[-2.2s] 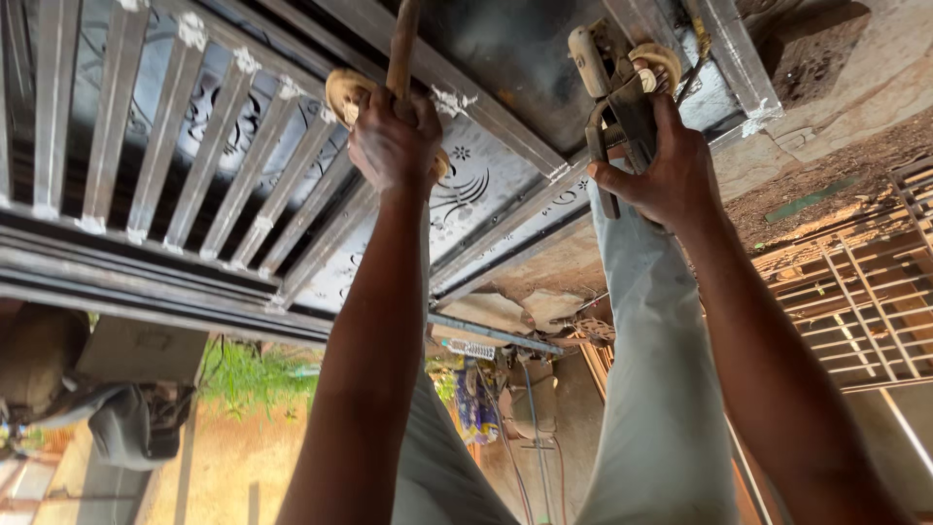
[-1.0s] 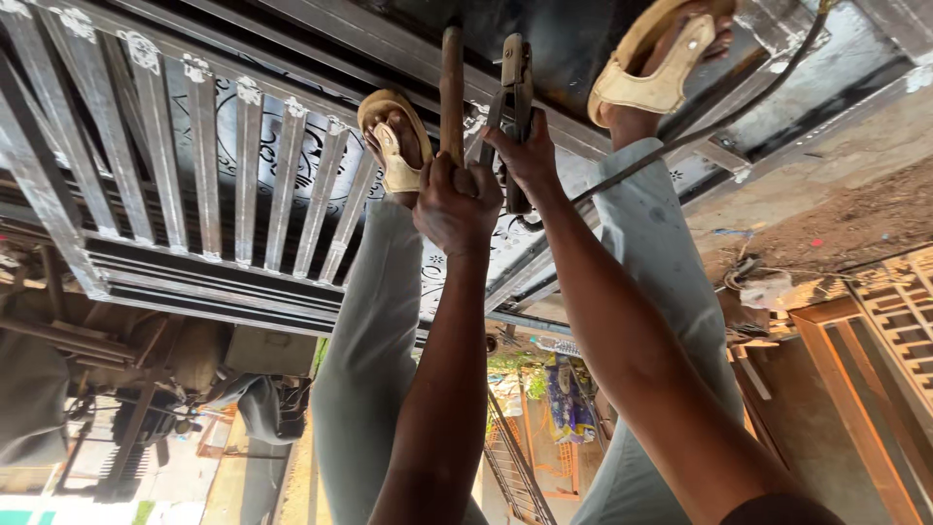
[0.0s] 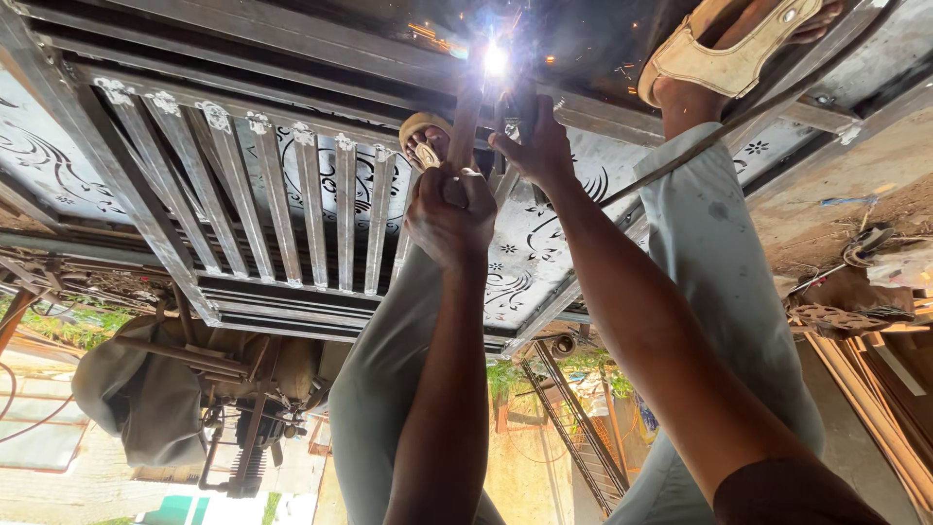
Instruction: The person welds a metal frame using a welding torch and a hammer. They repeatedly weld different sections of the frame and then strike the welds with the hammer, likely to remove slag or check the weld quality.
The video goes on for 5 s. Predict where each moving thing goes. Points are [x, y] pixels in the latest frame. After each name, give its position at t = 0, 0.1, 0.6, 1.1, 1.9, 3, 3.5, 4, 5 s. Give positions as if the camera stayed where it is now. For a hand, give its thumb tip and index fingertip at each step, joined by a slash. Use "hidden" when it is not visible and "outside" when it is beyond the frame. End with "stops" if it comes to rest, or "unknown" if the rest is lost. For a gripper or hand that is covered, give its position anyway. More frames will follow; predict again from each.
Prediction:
wooden-handled hammer: [465, 128] [465, 121] [459, 114] [458, 116] [426, 26] outside outside outside outside
welding electrode holder with cable: [520, 114] [518, 109] [515, 101] [519, 102] [641, 71] [771, 22] outside outside outside
left hand: [462, 170]/[453, 168] [458, 173]/[453, 170] [455, 165]/[446, 168] [447, 161]/[449, 183] [401, 23]/[401, 49] outside outside outside outside
right hand: [493, 139]/[529, 100] [492, 139]/[529, 103] [491, 136]/[530, 108] [489, 135]/[530, 104] [605, 94]/[649, 47] [704, 105]/[786, 11] [794, 35]/outside [763, 56]/outside [790, 47]/outside

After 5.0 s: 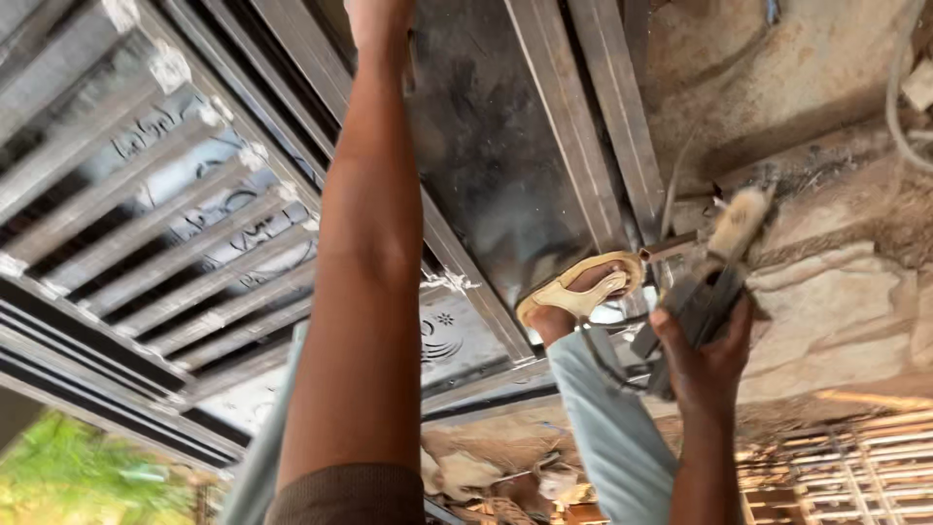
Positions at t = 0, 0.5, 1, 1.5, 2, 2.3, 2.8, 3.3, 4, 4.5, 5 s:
wooden-handled hammer: [445, 63] [423, 24] [431, 99] [464, 168] [501, 195] [488, 185] [509, 199] [515, 204] [478, 235] [452, 210] [474, 201]
welding electrode holder with cable: [709, 284] [690, 291] [692, 286] [700, 291] [712, 301] [707, 301] [708, 320] [665, 295] [699, 288] [703, 290] [711, 311]
left hand: outside outside/[409, 23] [445, 112]/[442, 119] [483, 185]/[471, 186] [500, 219]/[478, 224] [499, 231]/[493, 234] [511, 228]/[498, 231] [520, 239]/[497, 253] [497, 257]/[474, 238] [470, 229]/[457, 227] [492, 228]/[487, 233]
right hand: [648, 314]/[703, 277] [641, 316]/[704, 273] [644, 323]/[696, 286] [654, 327]/[721, 290] [661, 324]/[730, 295] [660, 321]/[731, 302] [658, 325]/[726, 301] [633, 315]/[686, 284] [689, 305]/[694, 272] [709, 303]/[688, 291] [696, 322]/[709, 293]

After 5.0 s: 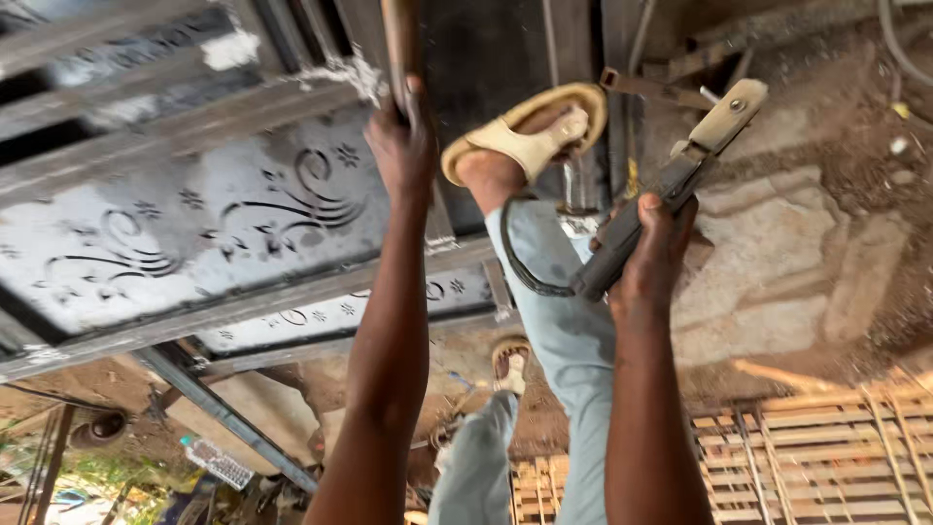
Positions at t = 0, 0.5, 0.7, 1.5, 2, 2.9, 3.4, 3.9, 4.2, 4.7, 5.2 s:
wooden-handled hammer: [402, 47] [481, 67] [447, 156] [440, 298] [431, 381] [467, 315] [458, 262] [450, 213] [445, 186] [456, 190] [483, 172]
welding electrode holder with cable: [668, 190] [692, 182] [675, 193] [790, 314] [681, 341] [648, 304] [648, 316] [641, 307] [617, 294] [587, 297] [553, 279]
left hand: [421, 83]/[417, 103] [476, 100]/[448, 118] [465, 201]/[445, 220] [460, 325]/[456, 339] [392, 502]/[401, 394] [472, 361]/[423, 310] [451, 186]/[423, 198] [468, 179]/[449, 190] [456, 188]/[442, 188] [455, 206]/[445, 194] [485, 186]/[465, 177]
right hand: [650, 197]/[666, 175] [675, 192]/[689, 172] [661, 209]/[665, 188] [747, 356]/[793, 302] [649, 369]/[683, 328] [624, 335]/[647, 299] [636, 332]/[645, 302] [625, 327]/[642, 290] [597, 321]/[612, 286] [564, 309]/[578, 287] [534, 286]/[548, 274]

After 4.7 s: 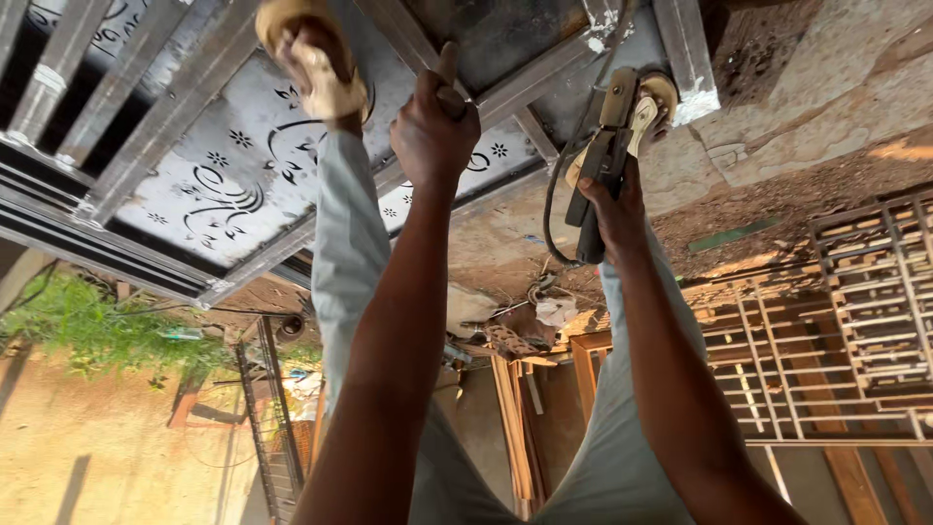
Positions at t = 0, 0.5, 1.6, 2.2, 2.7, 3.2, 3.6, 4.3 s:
wooden-handled hammer: [448, 80] [457, 52] [370, 20] [397, 32] [401, 19] [394, 7] outside outside
welding electrode holder with cable: [606, 160] [574, 151] [507, 108] [482, 95] [456, 79] [443, 63] stops
left hand: [451, 97]/[437, 87] [463, 67]/[441, 63] [390, 63]/[368, 49] [398, 69]/[386, 80] [383, 54]/[372, 61] [389, 51]/[373, 63] [384, 48]/[368, 60] [385, 46]/[367, 55]
right hand: [582, 178]/[598, 153] [553, 162]/[570, 147] [488, 126]/[511, 97] [459, 106]/[478, 101] [427, 92]/[459, 83] [409, 92]/[455, 78] [407, 92]/[456, 77] [408, 78]/[439, 75]

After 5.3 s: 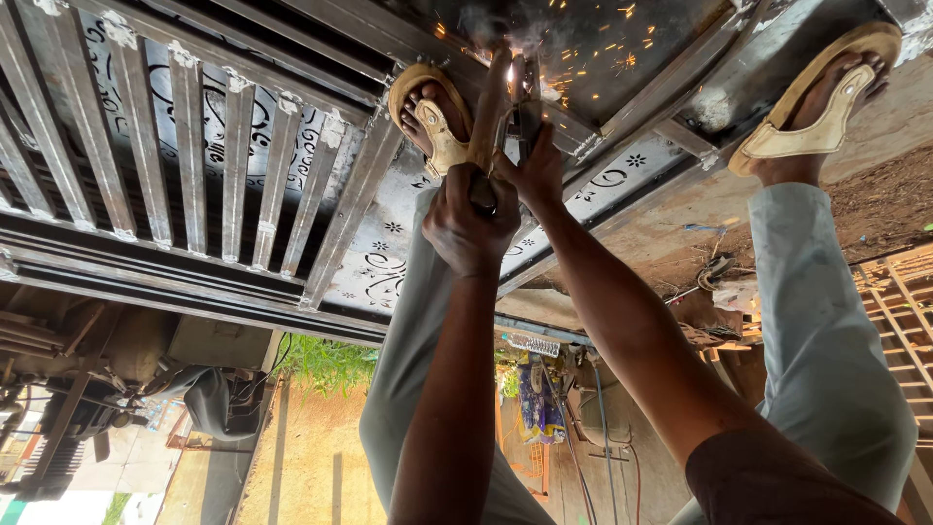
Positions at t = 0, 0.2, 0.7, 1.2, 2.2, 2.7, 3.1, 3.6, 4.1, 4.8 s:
welding electrode holder with cable: [526, 120] [523, 124] [526, 120] [530, 118] [628, 131] [616, 120] [804, 13] [808, 16] [812, 20] [527, 116]
right hand: [493, 152]/[536, 128] [490, 152]/[532, 131] [497, 153]/[532, 132] [495, 159]/[535, 138] [607, 149]/[617, 127] [600, 162]/[616, 119] [757, 49]/[807, 14] outside [784, 11]/[793, 14] [506, 132]/[528, 123]

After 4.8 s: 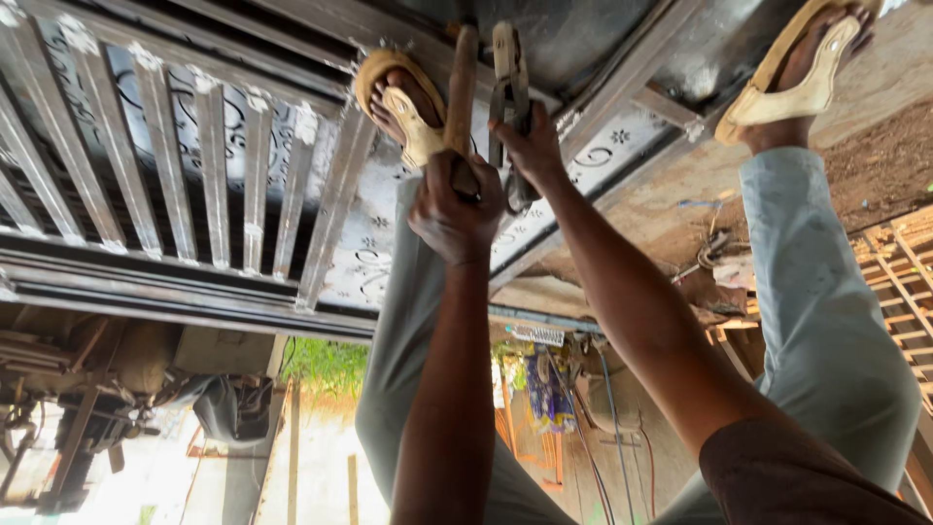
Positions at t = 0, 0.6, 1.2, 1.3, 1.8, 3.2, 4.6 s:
wooden-handled hammer: [459, 105] [458, 106] [458, 104] [457, 103] [457, 108] [466, 96] [474, 86]
welding electrode holder with cable: [510, 105] [499, 97] [503, 98] [501, 97] [498, 105] [645, 102] outside
left hand: [470, 152]/[463, 163] [467, 154]/[456, 162] [466, 156]/[456, 163] [464, 155]/[454, 163] [465, 155]/[454, 159] [460, 143]/[456, 152] [464, 126]/[447, 123]
right hand: [490, 123]/[512, 113] [473, 125]/[503, 109] [477, 125]/[507, 106] [476, 125]/[507, 110] [477, 123]/[506, 103] [642, 117]/[641, 99] outside

